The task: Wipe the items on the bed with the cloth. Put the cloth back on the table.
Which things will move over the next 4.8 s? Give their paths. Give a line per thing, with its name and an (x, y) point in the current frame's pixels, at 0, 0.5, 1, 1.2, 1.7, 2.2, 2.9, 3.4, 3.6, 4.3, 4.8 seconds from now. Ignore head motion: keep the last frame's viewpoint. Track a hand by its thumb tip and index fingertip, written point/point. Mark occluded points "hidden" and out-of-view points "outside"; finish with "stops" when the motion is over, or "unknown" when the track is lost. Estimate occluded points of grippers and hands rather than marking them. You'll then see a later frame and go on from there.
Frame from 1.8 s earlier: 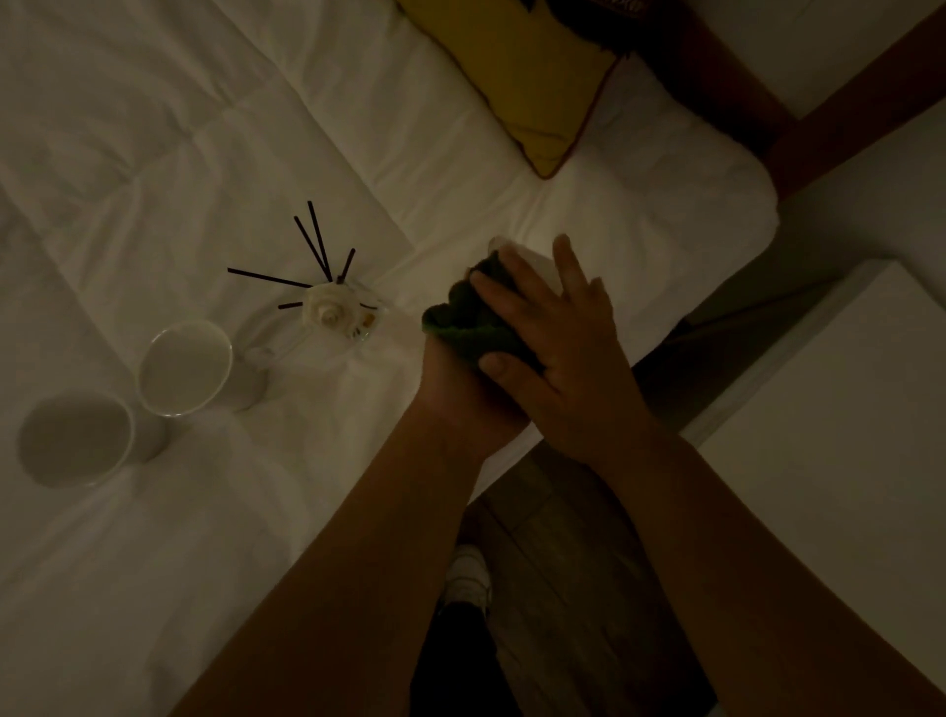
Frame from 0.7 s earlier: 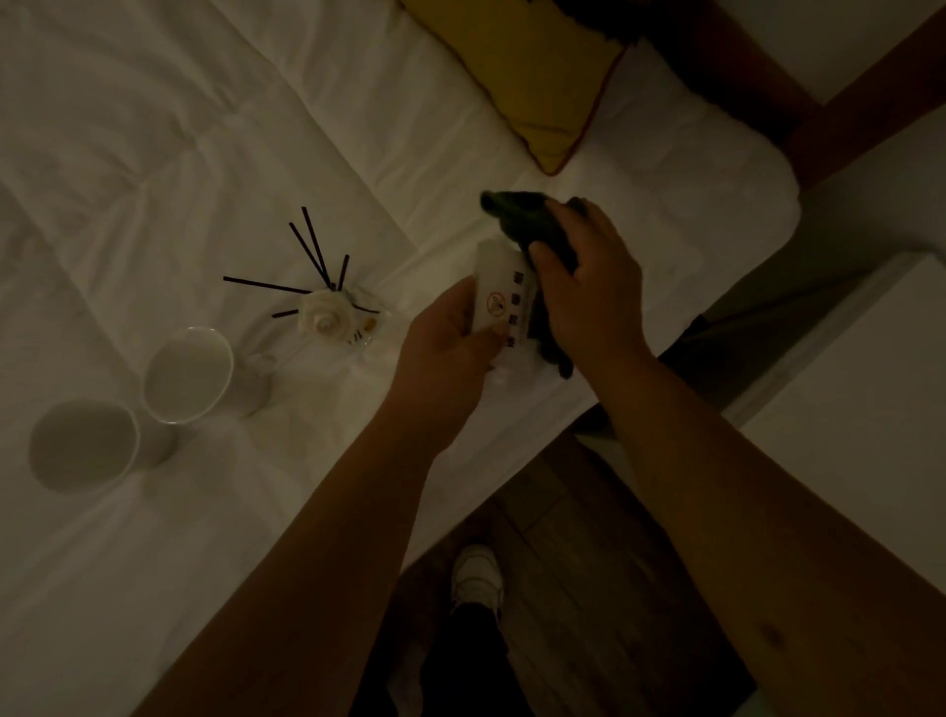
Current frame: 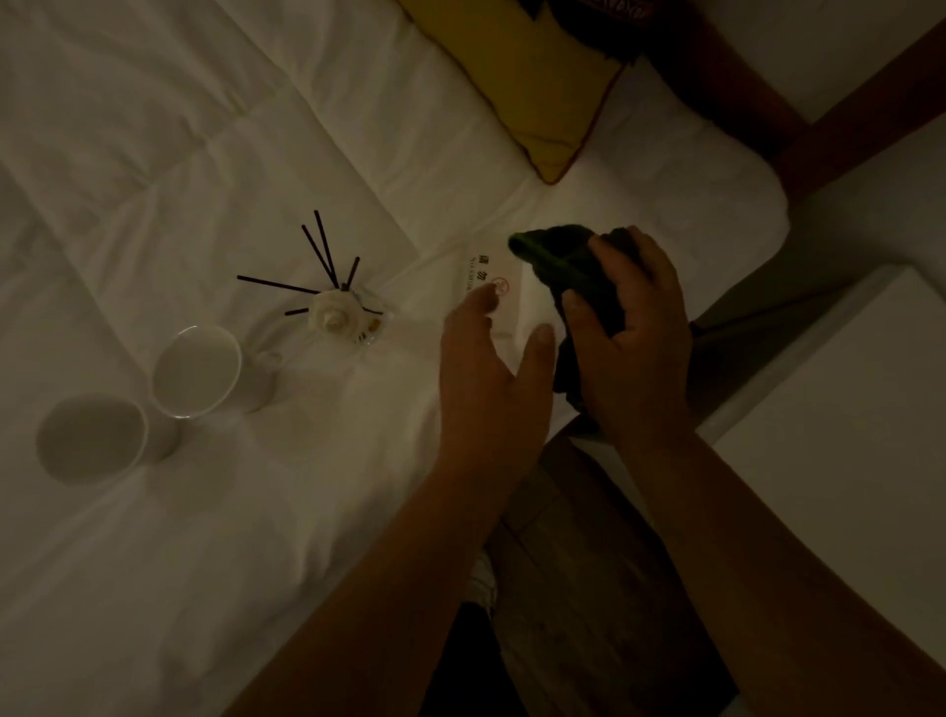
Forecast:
dark green cloth: (576, 281) (469, 372) hidden hidden hidden hidden hidden hidden hidden hidden hidden
left hand: (543, 323)/(493, 284) (470, 366)/(457, 303) unknown
right hand: (569, 288)/(594, 237) (507, 364)/(525, 307) unknown

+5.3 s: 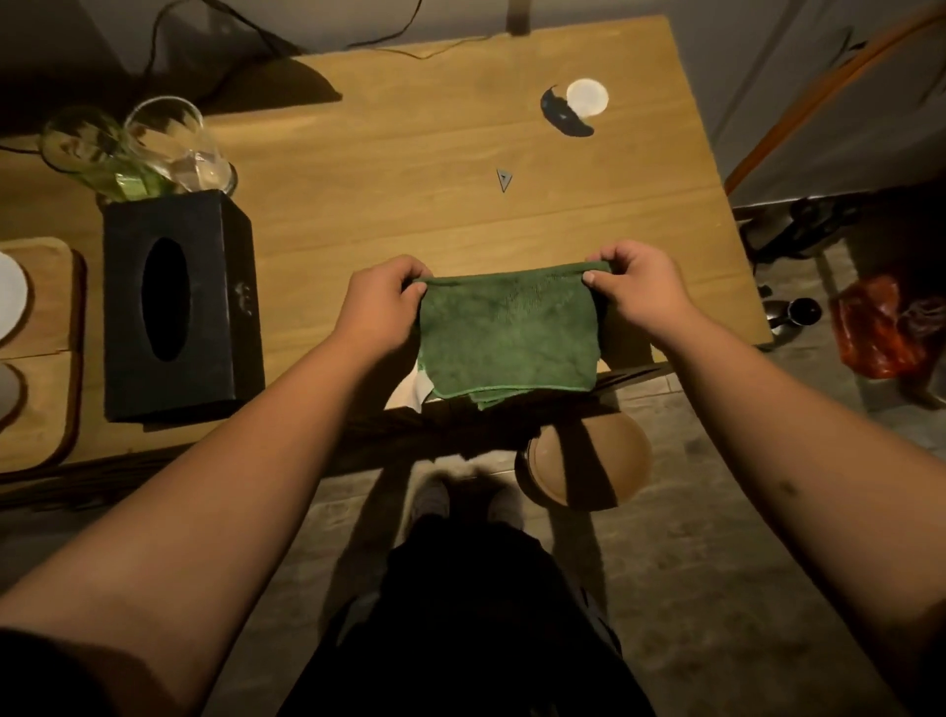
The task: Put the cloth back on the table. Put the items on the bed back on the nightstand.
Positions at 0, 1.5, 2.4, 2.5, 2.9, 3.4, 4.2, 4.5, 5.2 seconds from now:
dark green cloth: (510, 334) (579, 277) hidden hidden hidden hidden hidden hidden hidden
left hand: (420, 284)/(430, 286) (607, 292)/(601, 191) unknown
right hand: (586, 275)/(586, 266) (633, 312)/(690, 241) unknown

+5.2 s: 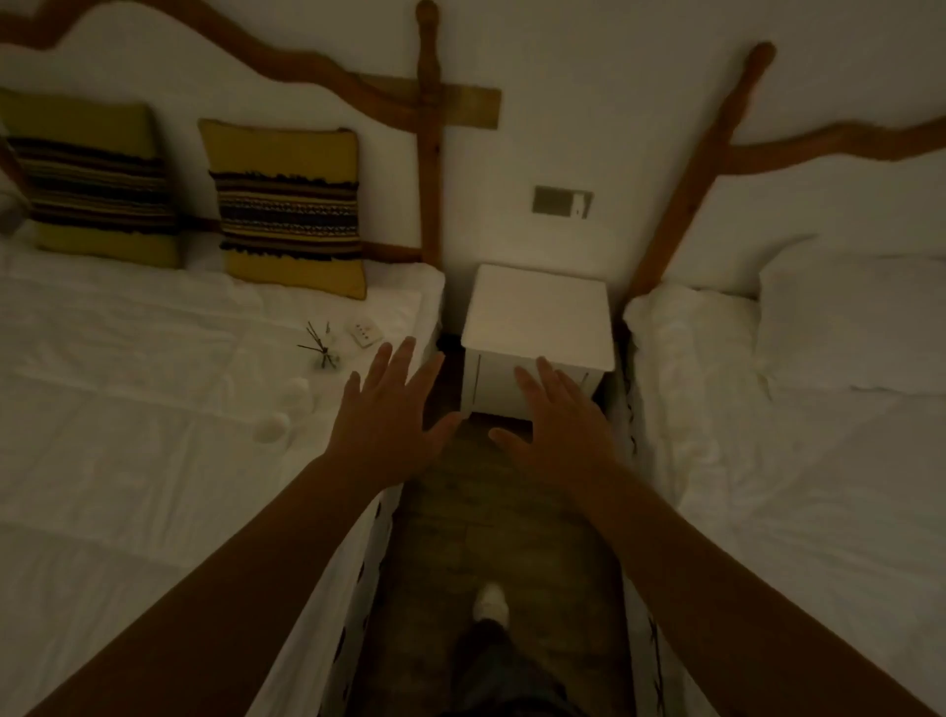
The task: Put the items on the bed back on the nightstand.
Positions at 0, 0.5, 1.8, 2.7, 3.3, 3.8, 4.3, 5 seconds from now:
white ceramic mug: (272, 430) hidden (283, 413) (496, 275) (497, 269) stops
left hand: (458, 410)/(433, 344) (301, 383)/(265, 361) (299, 421)/(267, 406) (499, 290)/(488, 267) (500, 280)/(491, 264) (498, 277)/(481, 253) (426, 271)/(394, 256) (320, 382)/(274, 377)
right hand: (490, 426)/(522, 361) (349, 379)/(351, 337) (304, 420)/(301, 415) (498, 287)/(509, 267) (499, 280)/(506, 269) (504, 279)/(512, 261) (423, 277)/(428, 260) (324, 371)/(316, 352)

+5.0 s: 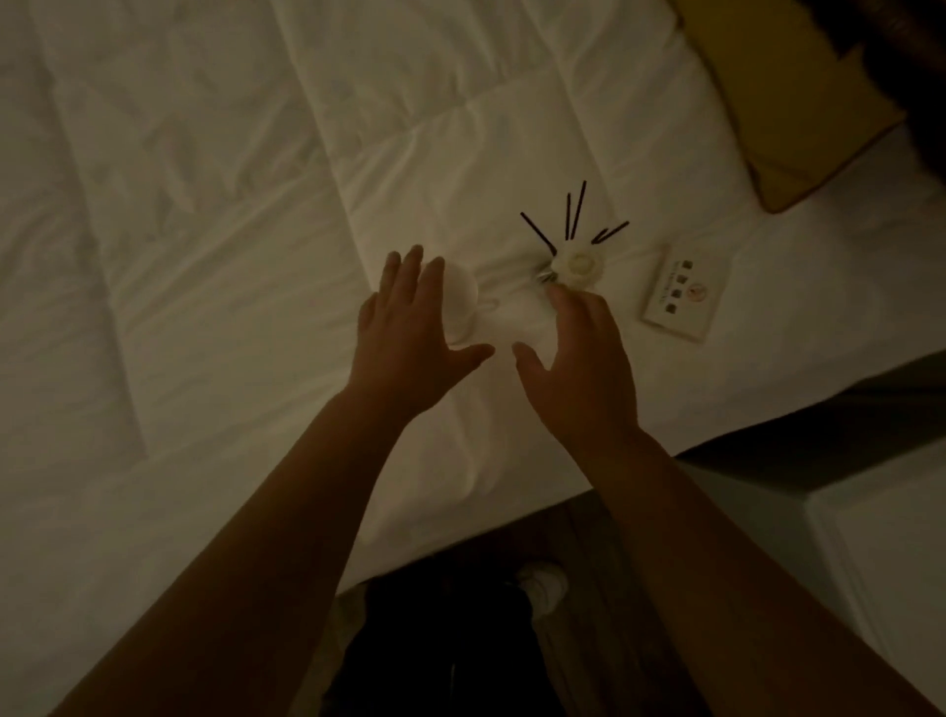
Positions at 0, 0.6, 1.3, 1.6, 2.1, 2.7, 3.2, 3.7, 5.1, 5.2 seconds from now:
white ceramic mug: (455, 302) (455, 310) (842, 536) outside outside outside outside stops
reed diffuser with white rose: (573, 265) (573, 265) (573, 265) (573, 265) (573, 265) (573, 265) (573, 265) (573, 265) (706, 286) (793, 314)
left hand: (489, 350)/(434, 255) (466, 351)/(426, 256) (851, 604)/(876, 483) outside outside outside outside (763, 394)/(722, 303) (677, 305)/(677, 264) (757, 331)/(756, 292)
right hand: (516, 341)/(550, 283) (467, 337)/(492, 283) (841, 583)/(919, 546) outside outside outside outside (783, 370)/(854, 305) (683, 298)/(698, 290) (756, 325)/(775, 311)

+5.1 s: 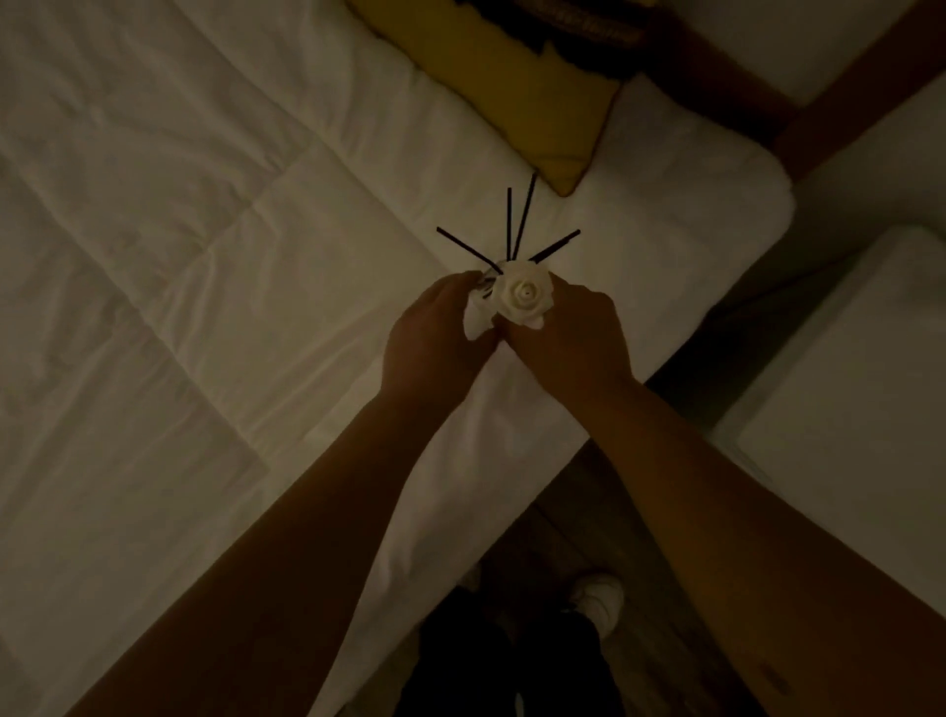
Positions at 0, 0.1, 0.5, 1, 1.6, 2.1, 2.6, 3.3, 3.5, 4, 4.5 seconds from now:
white no-smoking sign: (522, 301) (522, 301) (522, 301) (522, 301) (522, 301) (522, 301) (522, 301) (522, 301) (518, 287) (526, 298) (721, 362)
reed diffuser with white rose: (513, 297) (585, 295) outside outside outside outside outside stops
left hand: (501, 322)/(487, 283) (574, 320)/(562, 283) (937, 427)/(930, 388) outside outside outside (935, 424)/(924, 370) (517, 316)/(467, 263) (501, 327)/(456, 274) (507, 299)/(493, 291) (725, 325)/(733, 301)
right hand: (503, 314)/(515, 300) (572, 314)/(584, 295) outside outside outside outside outside (529, 304)/(557, 247) (499, 305)/(532, 244) (530, 290)/(535, 248) (734, 353)/(739, 313)

